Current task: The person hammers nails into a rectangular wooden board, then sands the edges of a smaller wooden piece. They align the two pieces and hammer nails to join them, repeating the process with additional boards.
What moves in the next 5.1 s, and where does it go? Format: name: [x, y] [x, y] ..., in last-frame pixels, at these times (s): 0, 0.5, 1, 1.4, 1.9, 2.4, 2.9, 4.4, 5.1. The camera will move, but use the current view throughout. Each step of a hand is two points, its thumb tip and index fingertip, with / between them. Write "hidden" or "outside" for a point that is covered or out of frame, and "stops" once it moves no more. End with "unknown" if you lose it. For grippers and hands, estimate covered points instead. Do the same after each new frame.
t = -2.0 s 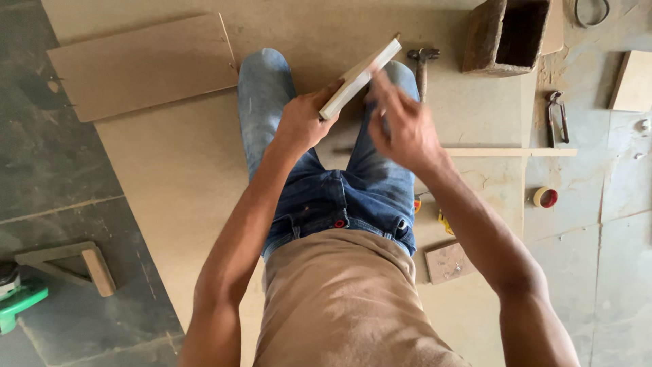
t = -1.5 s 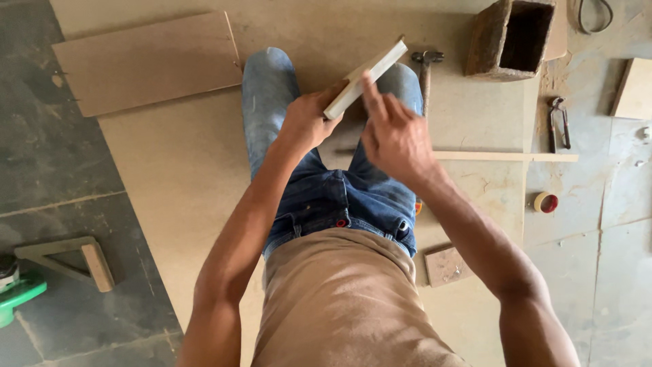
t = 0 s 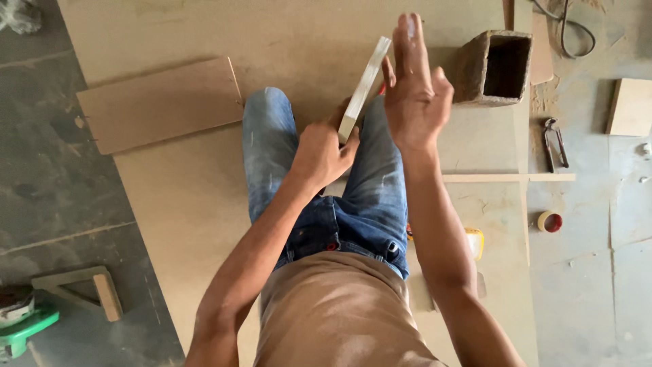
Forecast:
small wooden board with glued edge: [363, 90] [368, 81] [366, 79] [368, 82] [358, 80] [358, 78] [363, 80] [308, 105] [312, 97]
small brown wood offcut with cut corners: [477, 285] [477, 285] [477, 285] [477, 285] [477, 285] [477, 285] [477, 285] [447, 288] [491, 262]
left hand: [356, 129]/[354, 94] [357, 125]/[354, 85] [359, 127]/[355, 84] [359, 127]/[356, 85] [352, 124]/[347, 85] [349, 121]/[345, 83] [355, 123]/[351, 82] [309, 120]/[306, 111] [315, 122]/[309, 110]
right hand: [440, 71]/[415, 22] [417, 93]/[400, 35] [386, 97]/[393, 38] [456, 59]/[408, 19] [415, 86]/[399, 37] [403, 104]/[383, 58] [398, 93]/[396, 34] [478, 279]/[498, 294] [457, 257]/[520, 274]

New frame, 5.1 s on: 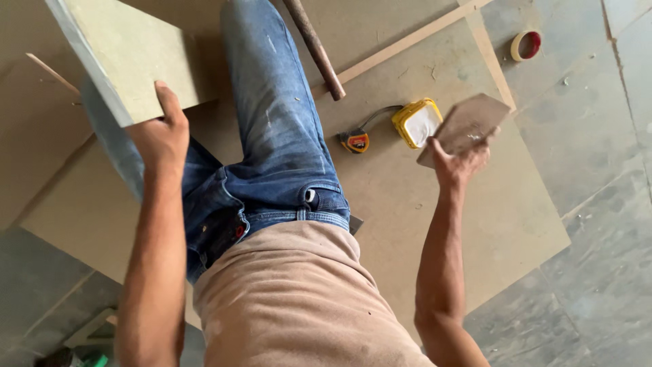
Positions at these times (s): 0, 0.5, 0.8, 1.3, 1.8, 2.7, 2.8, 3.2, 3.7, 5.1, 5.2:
small wooden board with glued edge: [132, 56] [182, 31] [183, 54] [216, 82] [209, 78] [204, 163] [203, 163] [243, 124] [198, 32] [222, 68] [222, 68]
small brown wood offcut with cut corners: [465, 131] [435, 112] [429, 117] stops
left hand: [161, 86]/[147, 74] [189, 73]/[167, 56] [176, 79]/[133, 54] [193, 91]/[137, 68] [197, 94]/[135, 73] [160, 151]/[150, 128] [163, 145]/[148, 124] [201, 115]/[158, 85] [198, 77]/[132, 47] outside outside
right hand: [428, 141]/[500, 129] [406, 110]/[459, 87] [362, 71]/[398, 30] [253, 24]/outside [268, 39]/outside outside outside outside outside [120, 71]/[69, 46] [133, 77]/[92, 56]

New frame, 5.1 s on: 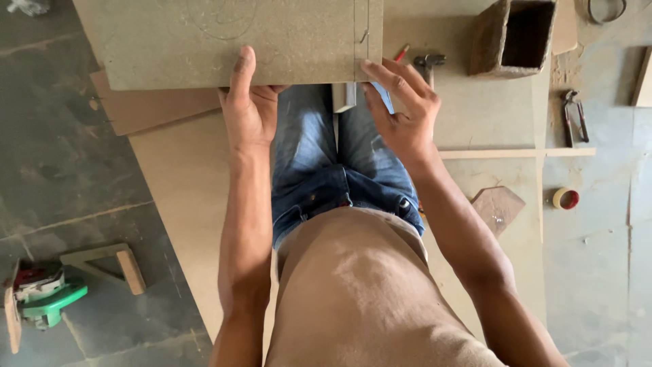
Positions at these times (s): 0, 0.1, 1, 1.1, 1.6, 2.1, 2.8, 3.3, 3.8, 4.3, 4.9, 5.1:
long greenish board with pencil marks and nails: [242, 33] [245, 39] [246, 55] [246, 55] [244, 55] [244, 57] [243, 62] [244, 64] [241, 120] [233, 166] [236, 161] [239, 154]
left hand: [246, 56]/[247, 30] [250, 62]/[252, 39] [256, 79]/[261, 60] [256, 79]/[261, 60] [256, 78]/[261, 60] [255, 80]/[259, 60] [255, 83]/[260, 66] [259, 94]/[257, 77] [265, 165]/[257, 178] [259, 228]/[254, 230] [261, 217]/[261, 207] [263, 207]/[256, 192]
right hand: [368, 86]/[369, 63] [368, 93]/[372, 73] [360, 106]/[359, 93] [360, 106]/[359, 92] [353, 107]/[358, 91] [351, 108]/[357, 92] [348, 109]/[357, 93] [353, 112]/[359, 101] [358, 157]/[363, 139] [351, 159]/[357, 129] [352, 165]/[363, 142] [355, 166]/[363, 148]

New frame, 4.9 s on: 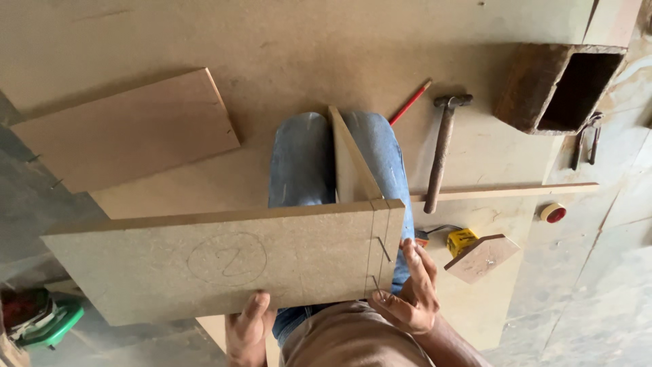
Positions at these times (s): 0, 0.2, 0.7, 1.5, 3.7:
long greenish board with pencil marks and nails: [230, 260] [233, 252] [227, 263] [226, 263] [254, 248]
left hand: [262, 296]/[259, 274] [263, 289]/[252, 261] [261, 299]/[246, 262] [115, 345]/[105, 319] unknown
right hand: [363, 291]/[379, 287] [365, 286]/[378, 287] [367, 295]/[378, 297] [368, 299]/[375, 296] [373, 271]/[412, 274]

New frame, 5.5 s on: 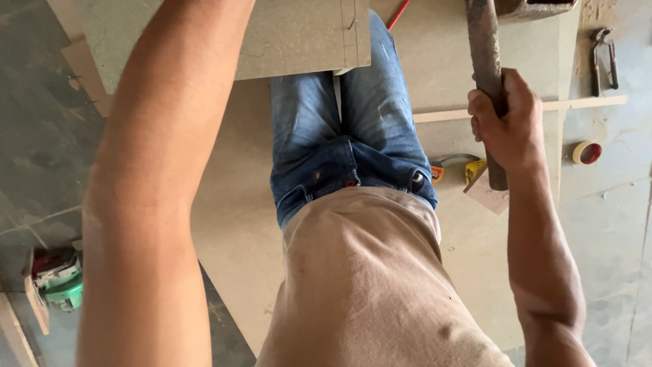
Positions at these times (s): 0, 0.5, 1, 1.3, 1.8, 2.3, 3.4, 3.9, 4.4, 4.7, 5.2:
ball-peen hammer with wooden handle: [486, 66] [414, 142] [484, 72] [482, 53] [470, 45] [471, 39] [443, 54] [430, 62] [437, 55] [478, 58] [559, 105]
right hand: [477, 96]/[480, 92] [427, 154]/[442, 134] [480, 111]/[490, 101] [489, 105]/[508, 76] [485, 101]/[504, 69] [491, 98]/[512, 65] [469, 106]/[488, 82] [462, 113]/[480, 86] [467, 112]/[483, 84] [472, 117]/[509, 66] [483, 136]/[493, 131]

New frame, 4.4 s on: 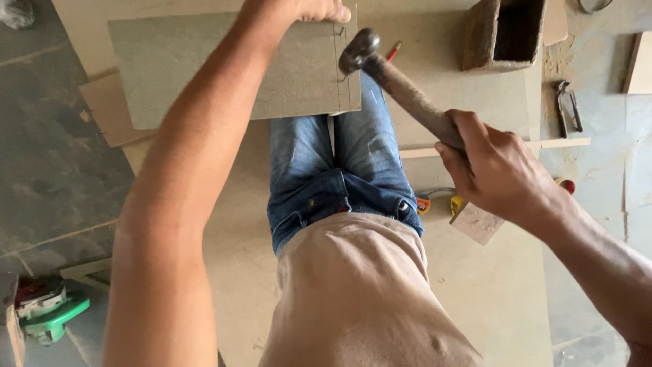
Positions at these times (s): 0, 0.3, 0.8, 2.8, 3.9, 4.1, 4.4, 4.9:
long greenish board with pencil marks and nails: [238, 67] [241, 70] [240, 71] [240, 77] [224, 116] [224, 112] [238, 107] [247, 90]
ball-peen hammer with wooden handle: [416, 103] [448, 107] [514, 147] [385, 86] [388, 130] [391, 123] [392, 106] [444, 74]
left hand: [351, 14]/[341, 8] [347, 22]/[333, 12] [346, 24]/[332, 13] [337, 33]/[337, 24] [340, 55]/[327, 46] [343, 44]/[337, 39] [339, 53]/[334, 52] [337, 40]/[333, 36]
right hand: [443, 151]/[456, 127] [447, 155]/[474, 114] [456, 170]/[464, 167] [360, 102]/[371, 95] [376, 169]/[381, 152] [373, 164]/[383, 148] [377, 145]/[387, 129] [458, 117]/[472, 89]

